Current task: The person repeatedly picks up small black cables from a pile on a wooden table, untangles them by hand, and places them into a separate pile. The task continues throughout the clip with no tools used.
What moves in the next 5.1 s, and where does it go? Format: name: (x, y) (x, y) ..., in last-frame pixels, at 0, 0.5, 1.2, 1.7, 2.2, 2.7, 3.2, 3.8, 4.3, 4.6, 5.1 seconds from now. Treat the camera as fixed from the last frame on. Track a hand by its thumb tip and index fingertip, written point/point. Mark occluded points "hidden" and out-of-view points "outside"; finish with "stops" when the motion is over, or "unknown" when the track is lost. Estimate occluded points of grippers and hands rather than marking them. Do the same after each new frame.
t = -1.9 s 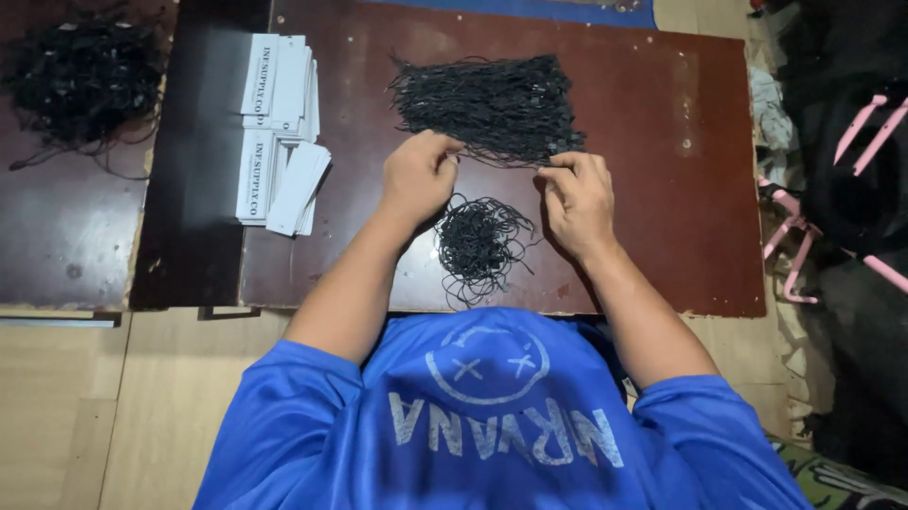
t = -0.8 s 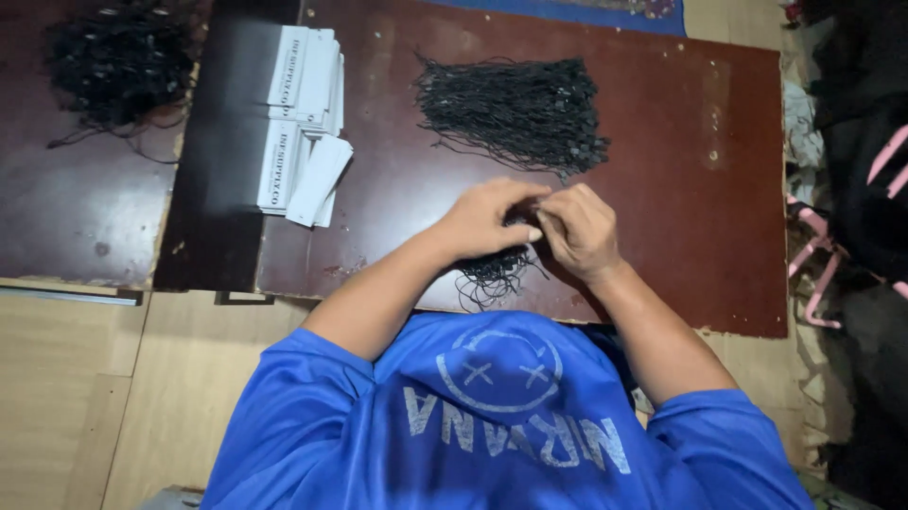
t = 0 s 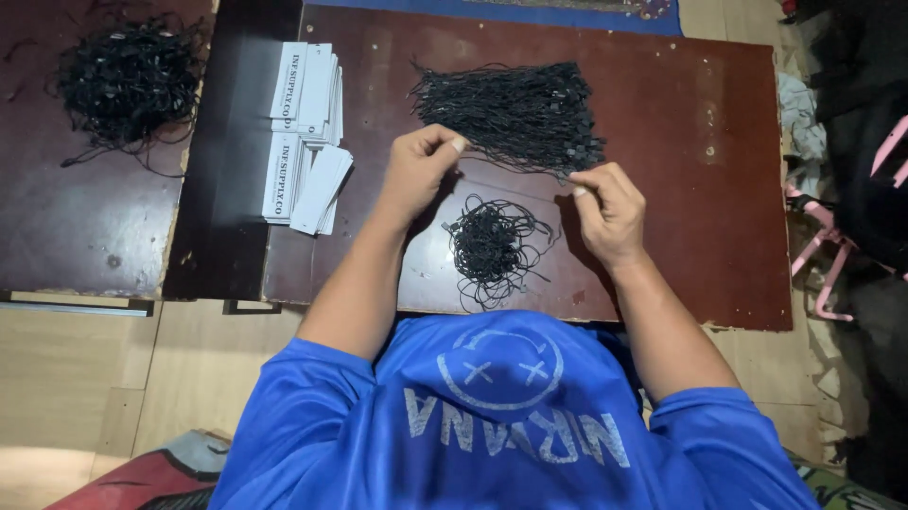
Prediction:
small tangled bunch of black cords: (491, 245) (491, 245) (491, 245) (491, 245) (489, 251) (489, 242) (488, 244) (488, 241) (494, 263) (499, 273) (475, 236)
thin black cord: (516, 163) (505, 185) (502, 167) (506, 169) (503, 166) hidden hidden hidden hidden hidden hidden
left hand: (468, 151)/(473, 152) (456, 157)/(449, 159) (430, 146)/(426, 141) (459, 170)/(460, 169) (505, 223)/(494, 205) (487, 188)/(497, 180) (484, 193)/(490, 191) (475, 188)/(468, 186) (530, 220)/(531, 201) (541, 238)/(548, 205) (485, 186)/(491, 185)
right hand: (579, 184)/(571, 178) (564, 190)/(557, 189) (578, 179)/(570, 174) (566, 191)/(557, 186) (537, 217)/(532, 214) (539, 208)/(530, 208) (531, 210)/(521, 213) (532, 210)/(522, 211) (527, 223)/(528, 210) (547, 205)/(551, 199) (555, 201)/(560, 204)

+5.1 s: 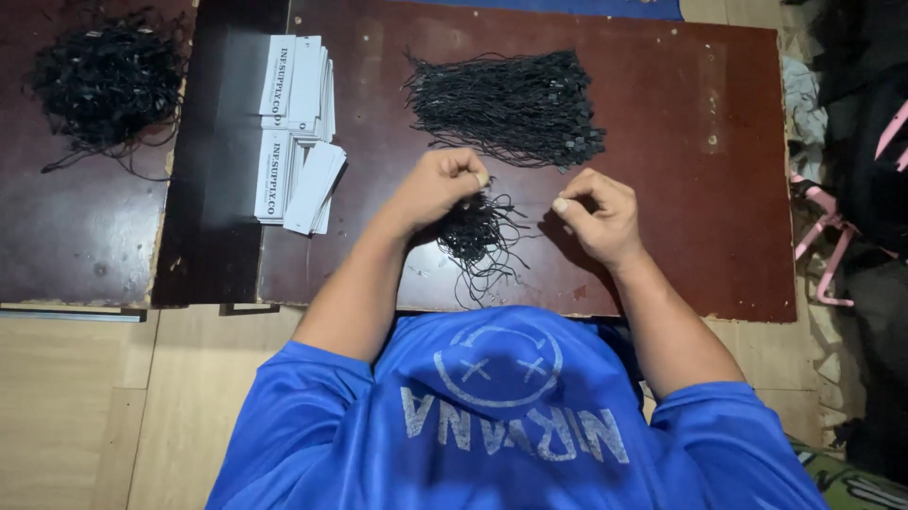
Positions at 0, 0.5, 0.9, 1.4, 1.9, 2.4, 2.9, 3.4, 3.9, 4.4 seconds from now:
small tangled bunch of black cords: (474, 232) (473, 236) (494, 265) (499, 253) stops
thin black cord: (522, 211) (527, 207) (530, 214) (538, 162) (495, 181) (492, 180) (500, 161) (503, 162) hidden hidden
left hand: (484, 182)/(490, 181) (480, 192)/(467, 189) (540, 235)/(546, 174) (484, 159)/(488, 165) (438, 152)/(430, 153) (432, 154)/(430, 156) (429, 147)/(423, 137) (449, 160)/(450, 159) (503, 194)/(503, 174) (508, 244)/(504, 212)
right hand: (555, 197)/(561, 200) (568, 182)/(560, 179) (543, 203)/(538, 202) (606, 163)/(604, 162) (570, 178)/(569, 176) (552, 195)/(547, 194) (584, 179)/(575, 174) (562, 190)/(560, 176) (537, 198)/(536, 177) (565, 178)/(560, 165)

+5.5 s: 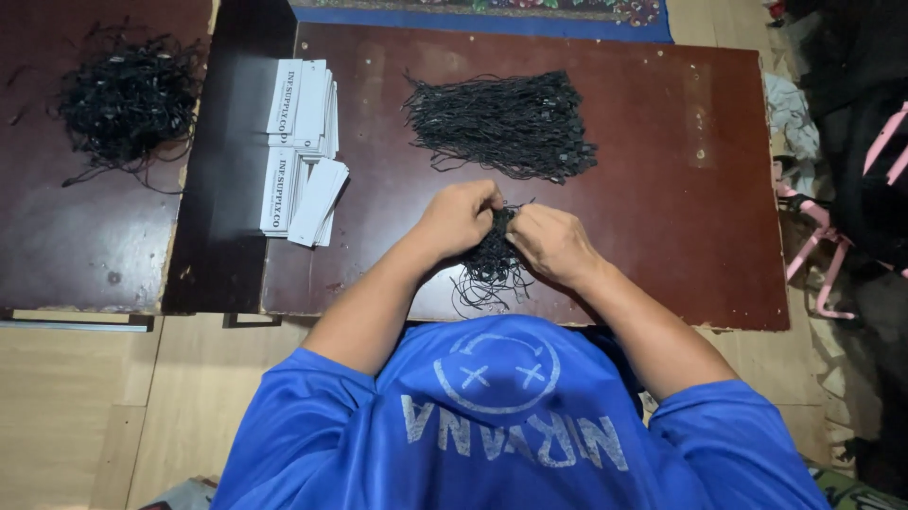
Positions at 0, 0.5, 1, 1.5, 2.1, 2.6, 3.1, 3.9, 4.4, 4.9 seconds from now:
thin black cord: hidden (530, 223) (532, 209) (515, 170) (505, 176) (500, 174) (502, 175) hidden hidden hidden
left hand: (491, 212)/(497, 205) (524, 237)/(526, 235) (505, 225)/(504, 226) (454, 155)/(453, 161) (417, 160)/(423, 147) (430, 176)/(436, 171) (469, 190)/(473, 184) (482, 224)/(490, 210) (478, 221)/(494, 207) (523, 227)/(512, 193)
right hand: (509, 232)/(517, 235) (545, 212)/(548, 208) (571, 189)/(570, 187) (581, 179)/(576, 177) (585, 180)/(576, 171) (568, 196)/(559, 193) (544, 203)/(545, 187) (511, 237)/(511, 226) (530, 219)/(530, 221) (532, 223)/(528, 220)

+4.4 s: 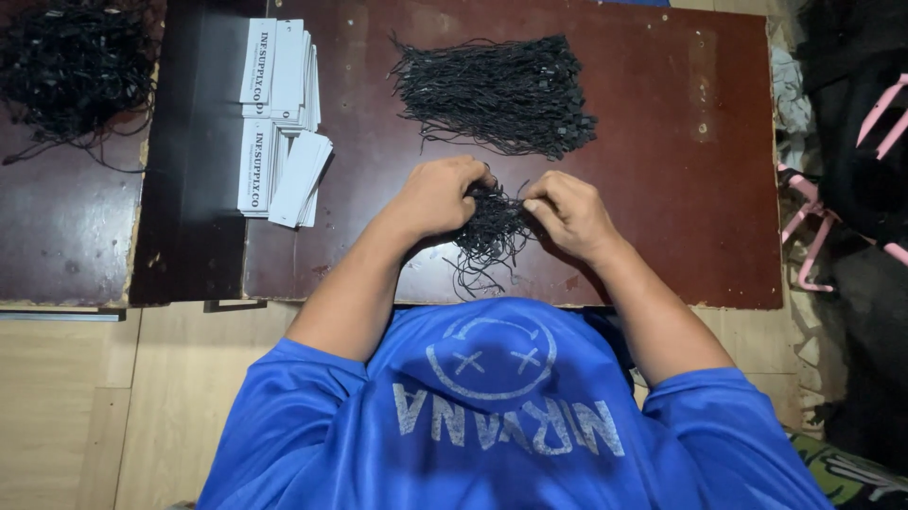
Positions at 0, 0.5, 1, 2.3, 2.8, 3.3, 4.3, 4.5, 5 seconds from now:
small tangled bunch of black cords: (491, 227) (490, 234) (494, 238) (491, 243) (491, 250) stops
thin black cord: (511, 203) (516, 207) (522, 194) (523, 195) (530, 193) (533, 170) (497, 164) (495, 162) (492, 152)
left hand: (471, 200)/(487, 185) (519, 207)/(507, 170) (502, 209)/(507, 206) (507, 190)/(494, 177) (519, 212)/(520, 212) (505, 193)/(497, 171) (438, 139)/(434, 141) (440, 149)/(432, 149) (413, 134)/(411, 123)
right hand: (526, 198)/(526, 200) (528, 202)/(524, 200) (546, 181)/(545, 187) (543, 184)/(539, 181) (554, 179)/(553, 176) (594, 151)/(590, 149) (556, 166)/(560, 168) (552, 171)/(558, 170) (558, 164)/(559, 158)

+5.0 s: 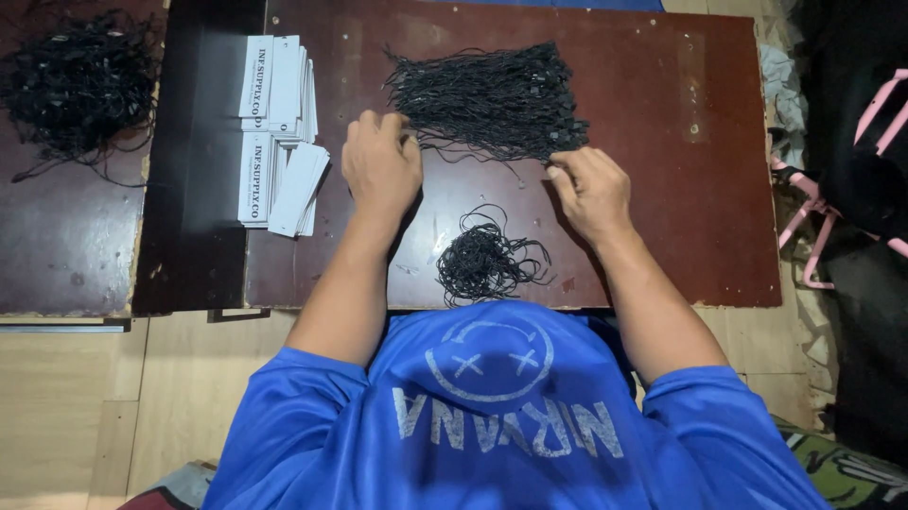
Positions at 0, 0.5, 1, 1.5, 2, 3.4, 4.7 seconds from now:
small tangled bunch of black cords: (482, 261) (482, 261) (482, 261) (480, 264) (478, 233) (489, 228) (487, 236)
thin black cord: hidden hidden hidden hidden hidden (509, 211) (517, 190)
left hand: (408, 142)/(405, 131) (438, 167)/(437, 168) (481, 185)/(476, 184) (493, 255)/(493, 215) (493, 220)/(485, 192) (519, 220)/(518, 189) (494, 202)/(495, 202)
right hand: (551, 167)/(552, 162) (531, 193)/(533, 185) (520, 202)/(513, 195) (533, 188)/(525, 178) (519, 202)/(516, 201) (517, 204)/(519, 211) (548, 182)/(545, 173)

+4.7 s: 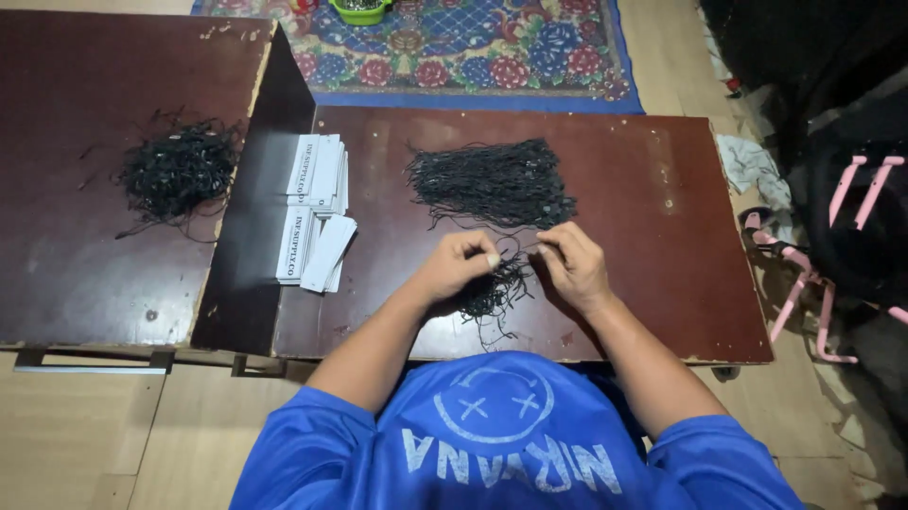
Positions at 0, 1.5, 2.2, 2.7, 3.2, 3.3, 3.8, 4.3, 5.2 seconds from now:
thin black cord: (516, 251) (502, 229) (492, 228) (489, 228) (488, 230) (488, 230) (498, 230) hidden hidden
left hand: (497, 261)/(498, 261) (453, 219)/(443, 221) (440, 221)/(431, 222) (434, 220)/(427, 217) (430, 230)/(421, 222) (423, 221)/(417, 217) (462, 234)/(460, 236) (497, 282)/(484, 257) (494, 267)/(497, 251)
right hand: (543, 243)/(539, 236) (550, 233)/(547, 229) (550, 233)/(549, 228) (545, 233)/(544, 229) (549, 241)/(545, 240) (553, 241)/(546, 240) (533, 250)/(532, 239) (525, 257)/(524, 252) (497, 284)/(503, 279)

